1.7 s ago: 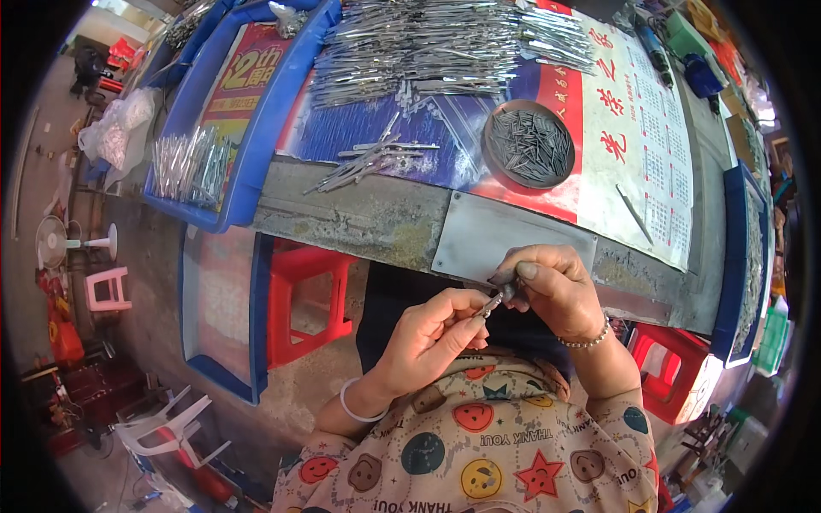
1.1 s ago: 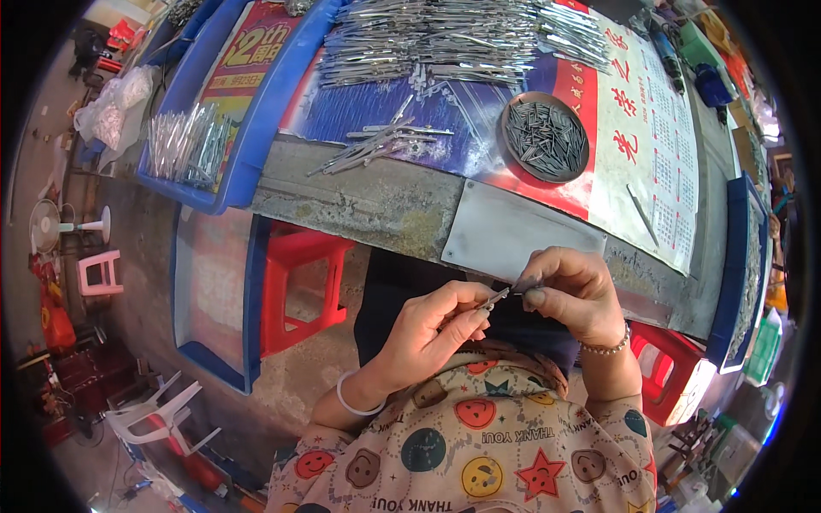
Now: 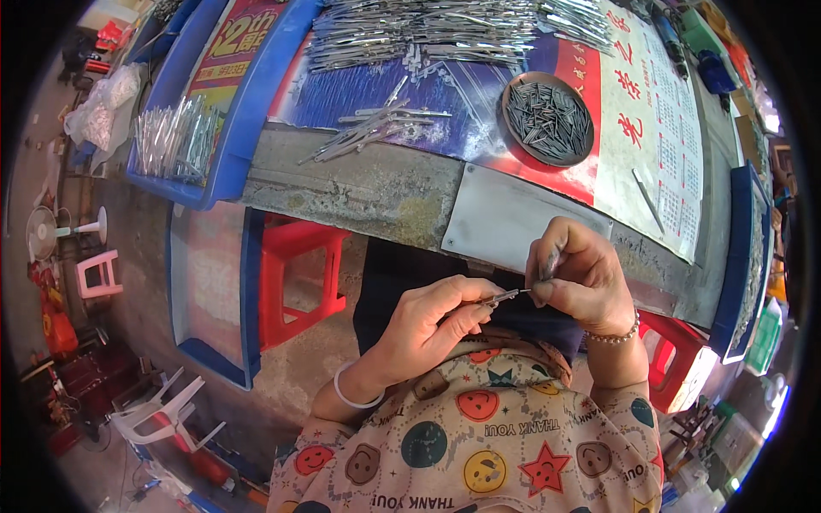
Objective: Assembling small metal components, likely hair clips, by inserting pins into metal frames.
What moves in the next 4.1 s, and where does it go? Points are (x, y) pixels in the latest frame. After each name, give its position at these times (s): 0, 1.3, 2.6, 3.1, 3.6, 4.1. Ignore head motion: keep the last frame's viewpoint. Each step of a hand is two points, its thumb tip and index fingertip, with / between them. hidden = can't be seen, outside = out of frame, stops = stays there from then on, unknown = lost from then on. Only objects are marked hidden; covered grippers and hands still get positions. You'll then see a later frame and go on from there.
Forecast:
slim silver metal handle: (498, 299) (493, 315) (493, 321) (494, 316) (510, 284) (600, 44)
small dark metal pin: (525, 291) (511, 313) (506, 318) (506, 313) (529, 279) hidden
left hand: (484, 308)/(496, 294) (472, 321)/(483, 305) (466, 338)/(483, 310) (467, 334)/(483, 304) (487, 299)/(502, 273) (589, 48)/(591, 42)
right hand: (540, 292)/(546, 272) (519, 317)/(527, 299) (510, 312)/(517, 312) (511, 307)/(518, 307) (568, 283)/(558, 288) (573, 288)/(587, 281)

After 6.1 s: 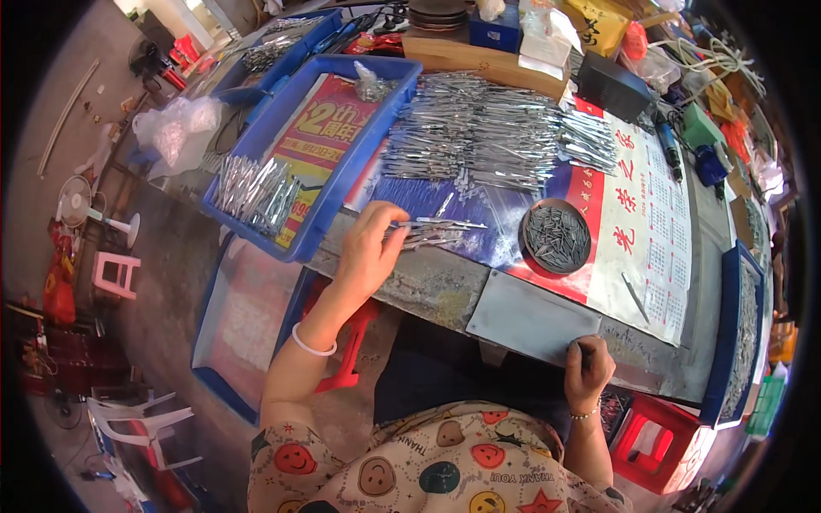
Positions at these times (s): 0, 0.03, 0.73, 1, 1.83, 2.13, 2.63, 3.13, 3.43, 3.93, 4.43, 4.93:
slim silver metal handle: (413, 223) (410, 224) hidden hidden hidden hidden hidden hidden hidden (449, 315) (512, 367) (510, 373)
left hand: (407, 231)/(406, 219) (401, 233)/(399, 221) (391, 249)/(402, 229) (384, 248)/(395, 227) (432, 209)/(440, 188) (429, 218)/(439, 197) (438, 223)/(446, 205) (418, 273)/(427, 256) (427, 272)/(440, 253) (456, 327)/(466, 314) (507, 380)/(514, 363) (504, 381)/(510, 365)
right hand: (574, 346)/(578, 347) (574, 346)/(579, 347) (572, 309)/(576, 303) (574, 263)/(577, 245) (568, 242)/(572, 235) (563, 241)/(567, 227) (561, 236)/(566, 230) (564, 228)/(567, 224) (568, 231)/(566, 222) (560, 285)/(555, 272) (546, 366)/(534, 355) (544, 371)/(543, 354)

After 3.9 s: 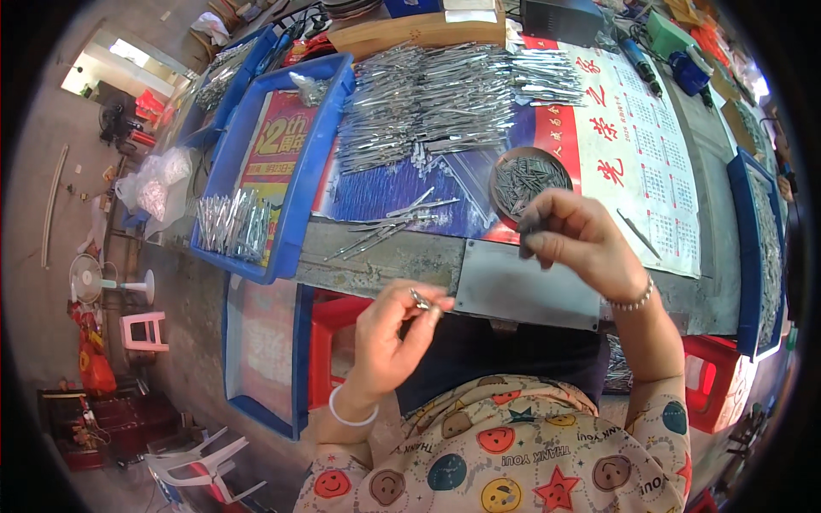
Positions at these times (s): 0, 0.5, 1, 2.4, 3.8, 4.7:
slim silver metal handle: (421, 301) (503, 341) (503, 347) (497, 346) (514, 350) (544, 328)
small dark metal pin: hidden (514, 332) (520, 341) (515, 338) (527, 347) (563, 325)
left hand: (431, 311)/(437, 296) (500, 356)/(503, 336) (498, 357)/(502, 339) (492, 353)/(497, 338) (498, 360)/(501, 336) (523, 339)/(536, 313)
right hand: (531, 243)/(523, 230) (535, 336)/(517, 327) (534, 341)/(529, 324) (526, 339)/(523, 313) (531, 343)/(540, 346) (572, 326)/(574, 326)

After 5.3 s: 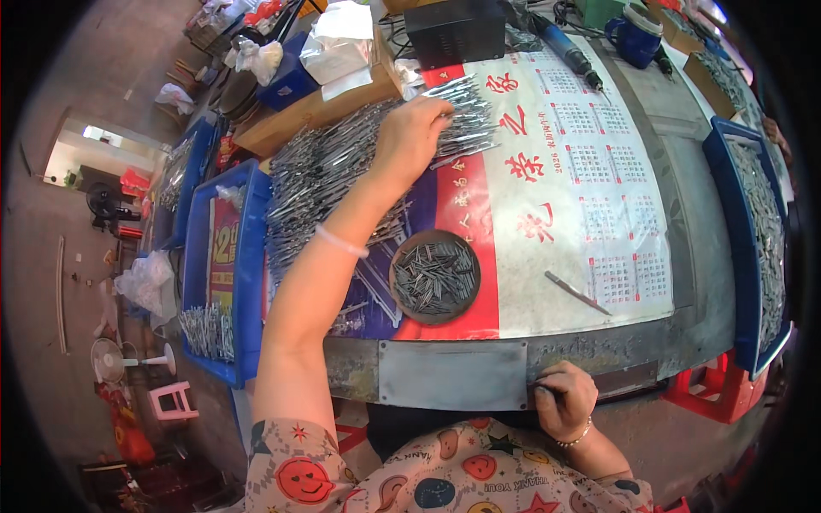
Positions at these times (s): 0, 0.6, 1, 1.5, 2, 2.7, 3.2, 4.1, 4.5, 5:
slim silver metal handle: hidden hidden hidden hidden (351, 420) (419, 439) (421, 432) (409, 425) (419, 432) (421, 437)
small dark metal pin: hidden hidden hidden hidden hidden hidden hidden (420, 410) (408, 428) (415, 430)
left hand: (446, 118)/(447, 108) (341, 266)/(344, 257) (343, 313)/(342, 303) (328, 306)/(332, 297) (356, 430)/(350, 407) (408, 451)/(421, 433) (411, 441)/(424, 429) (400, 435)/(411, 426) (410, 442)/(421, 435) (410, 446)/(421, 441)
right hand: (534, 388)/(543, 383) (541, 381)/(547, 377) (553, 363)/(555, 363) (510, 375)/(518, 372) (482, 302)/(473, 282) (453, 260)/(451, 248) (460, 261)/(456, 251) (422, 402)/(420, 403) (408, 416)/(414, 416) (414, 419)/(422, 418)

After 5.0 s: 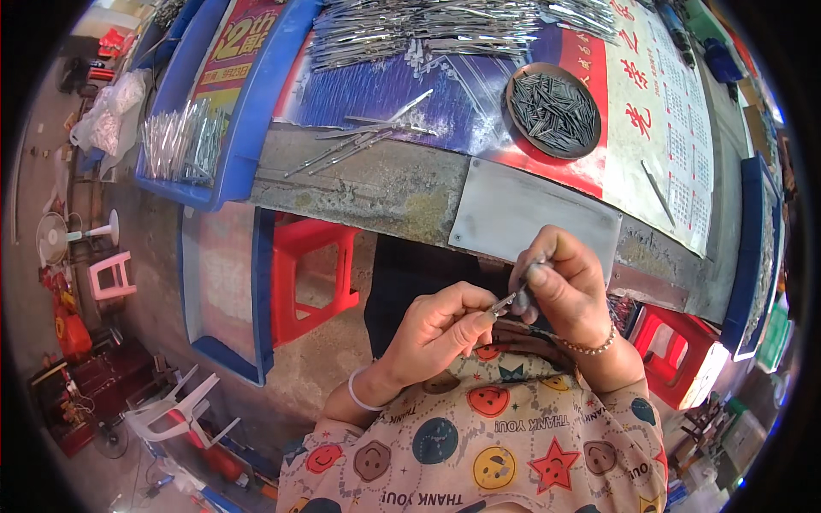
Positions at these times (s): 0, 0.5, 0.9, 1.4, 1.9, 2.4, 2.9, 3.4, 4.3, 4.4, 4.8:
slim silver metal handle: (500, 305) (499, 305) (495, 313) (496, 306) (502, 303) (517, 299) (542, 276) hidden hidden hidden hidden
small dark metal pin: (522, 287) (515, 291) (508, 306) (515, 297) (517, 296) (531, 291) hidden hidden hidden hidden hidden
left hand: (486, 318)/(494, 313) (485, 318)/(493, 315) (485, 325)/(490, 313) (473, 318)/(477, 296) (470, 322)/(484, 290) (485, 318)/(501, 286) (512, 289)/(525, 262) (590, 74)/(603, 65) (378, 99)/(378, 89) (357, 120)/(360, 108) (371, 127)/(382, 117)
right hand: (532, 268)/(531, 271) (521, 272)/(524, 278) (510, 300)/(517, 292) (519, 290)/(523, 290) (522, 286)/(525, 290) (540, 280)/(541, 288) (572, 271)/(556, 260) (619, 269)/(630, 263) (621, 258)/(624, 254) (621, 257)/(624, 255) (627, 245)/(627, 247)

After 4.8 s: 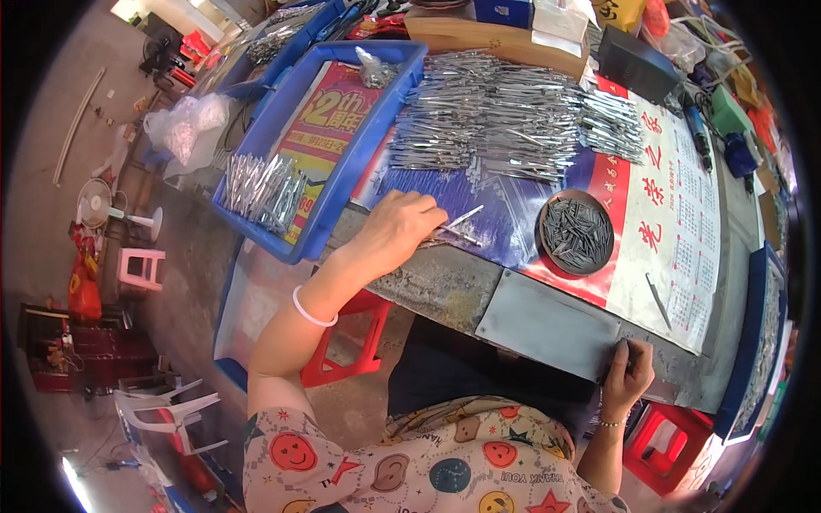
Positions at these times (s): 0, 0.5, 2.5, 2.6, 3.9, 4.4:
slim silver metal handle: hidden (413, 190) (500, 374) (501, 373) (506, 379) (504, 384)
left hand: (430, 227)/(440, 220) (389, 212)/(402, 192) (485, 396)/(511, 371) (486, 394)/(511, 370) (493, 384)/(506, 373) (492, 384)/(504, 380)
right hand: (625, 345)/(624, 347) (613, 333)/(615, 331) (579, 287)/(578, 278) (577, 298)/(576, 287) (534, 378)/(526, 368) (530, 386)/(528, 370)

